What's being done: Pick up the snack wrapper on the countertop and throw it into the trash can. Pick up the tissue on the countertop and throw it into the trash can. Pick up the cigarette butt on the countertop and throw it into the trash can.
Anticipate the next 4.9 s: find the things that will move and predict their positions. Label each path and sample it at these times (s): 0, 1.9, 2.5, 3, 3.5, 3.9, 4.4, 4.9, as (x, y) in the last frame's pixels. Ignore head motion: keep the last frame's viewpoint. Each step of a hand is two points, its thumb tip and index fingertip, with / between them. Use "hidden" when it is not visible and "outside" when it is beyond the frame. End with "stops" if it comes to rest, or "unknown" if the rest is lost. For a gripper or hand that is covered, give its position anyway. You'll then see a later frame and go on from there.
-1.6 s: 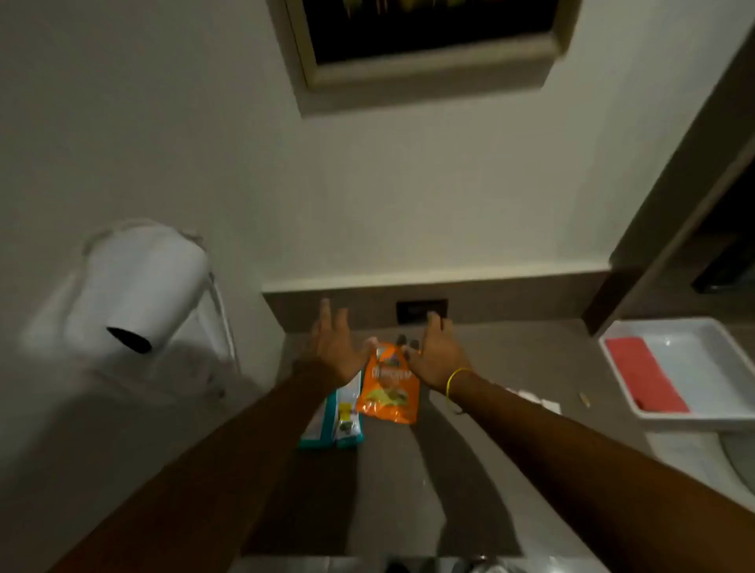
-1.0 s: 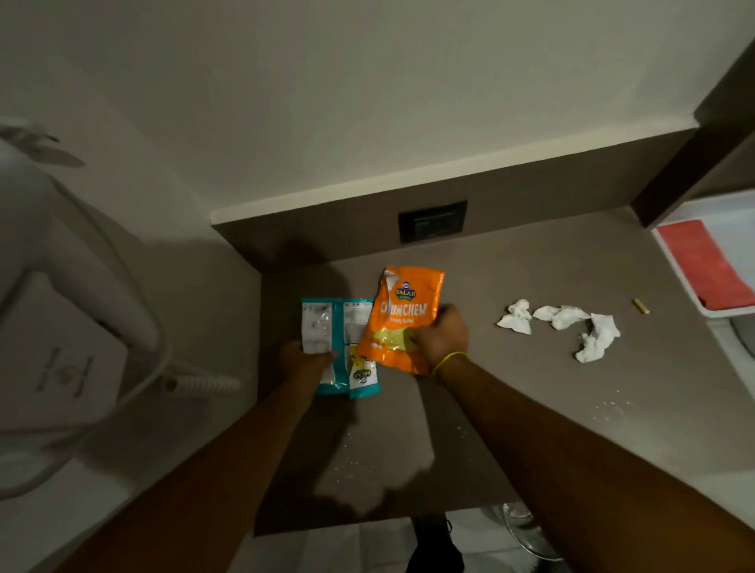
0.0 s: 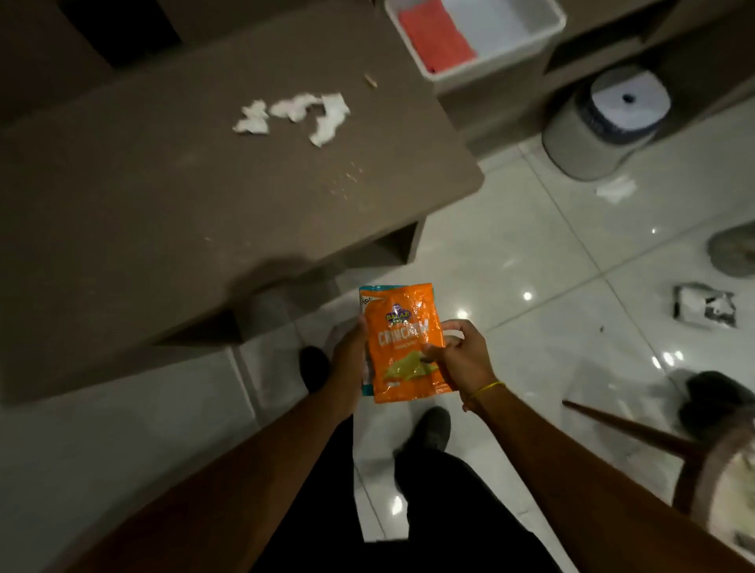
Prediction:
orange snack wrapper: (403, 343) hidden hidden (378, 320) stops
teal snack wrapper: (366, 340) hidden hidden (390, 325) stops
small crumpled white tissue: (251, 118) (251, 118) (257, 128) (341, 264) (381, 329) hidden hidden hidden
long crumpled white tissue: (316, 113) hidden (280, 118) (371, 243) (401, 326) hidden hidden hidden
left hand: (367, 321)/(384, 331) (271, 108)/(238, 29) (260, 135)/(260, 115) (334, 258)/(338, 267) (382, 330)/(380, 325) (383, 340)/(384, 328) (395, 288)/(403, 240) (345, 105)/(329, 46)
right hand: (423, 355)/(438, 334) (302, 115)/(310, 87) (287, 122)/(283, 109) (367, 261)/(363, 248) (400, 331)/(400, 324) (393, 338)/(396, 331) (395, 229)/(396, 211) (357, 84)/(362, 69)

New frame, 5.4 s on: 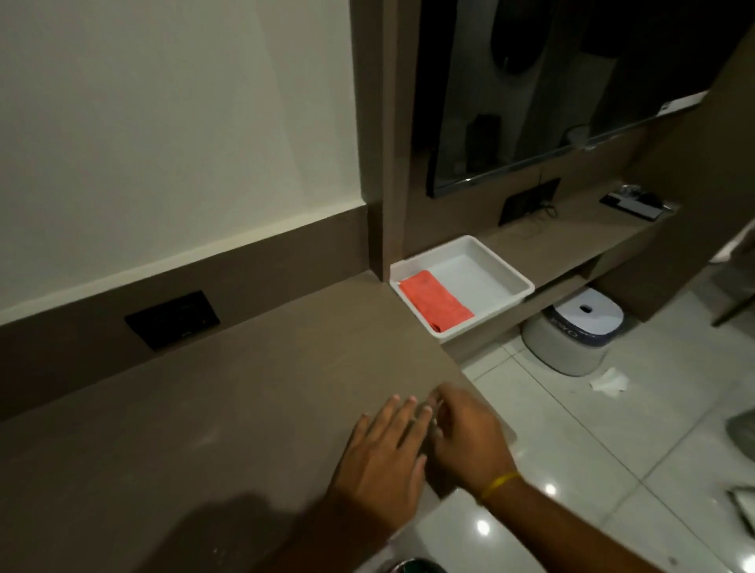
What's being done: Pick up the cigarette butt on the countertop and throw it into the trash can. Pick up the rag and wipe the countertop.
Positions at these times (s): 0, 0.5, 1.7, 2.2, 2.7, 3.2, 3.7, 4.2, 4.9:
red rag: (435, 300) (435, 300) (435, 300) (426, 293) (448, 316) (545, 457) outside outside (345, 364)
round metal trash can: (416, 566) (416, 566) (416, 566) (416, 566) (416, 566) (416, 566) (416, 566) outside outside
left hand: (426, 462)/(424, 409) (447, 527)/(460, 464) (474, 441)/(470, 436) (451, 302)/(451, 283) (442, 297)/(445, 285) (536, 416)/(518, 392) outside outside outside
right hand: (431, 430)/(428, 418) outside (490, 463)/(481, 447) (450, 303)/(455, 300) (441, 294)/(444, 290) (524, 432)/(526, 436) outside outside (346, 384)/(344, 370)

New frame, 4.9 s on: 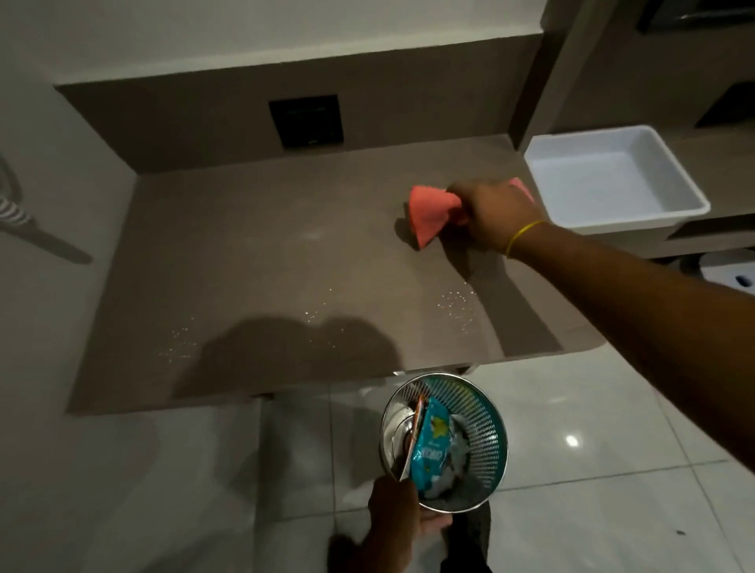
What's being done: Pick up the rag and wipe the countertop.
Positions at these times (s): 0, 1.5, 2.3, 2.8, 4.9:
orange snack wrapper: (414, 435) (320, 424) (256, 447) (214, 433) hidden
teal snack wrapper: (432, 444) (339, 426) (275, 451) (235, 435) hidden
red rag: (454, 209) (320, 280) (149, 274) (164, 301) (728, 266)
round metal trash can: (444, 443) (349, 428) (277, 444) (234, 430) hidden
left hand: (419, 484)/(420, 490) (329, 475)/(336, 470) (257, 509)/(271, 496) (214, 492)/(237, 474) (683, 282)/(715, 289)
right hand: (452, 224)/(453, 211) (321, 300)/(323, 283) (166, 288)/(181, 265) (167, 327)/(165, 314) (704, 290)/(682, 277)

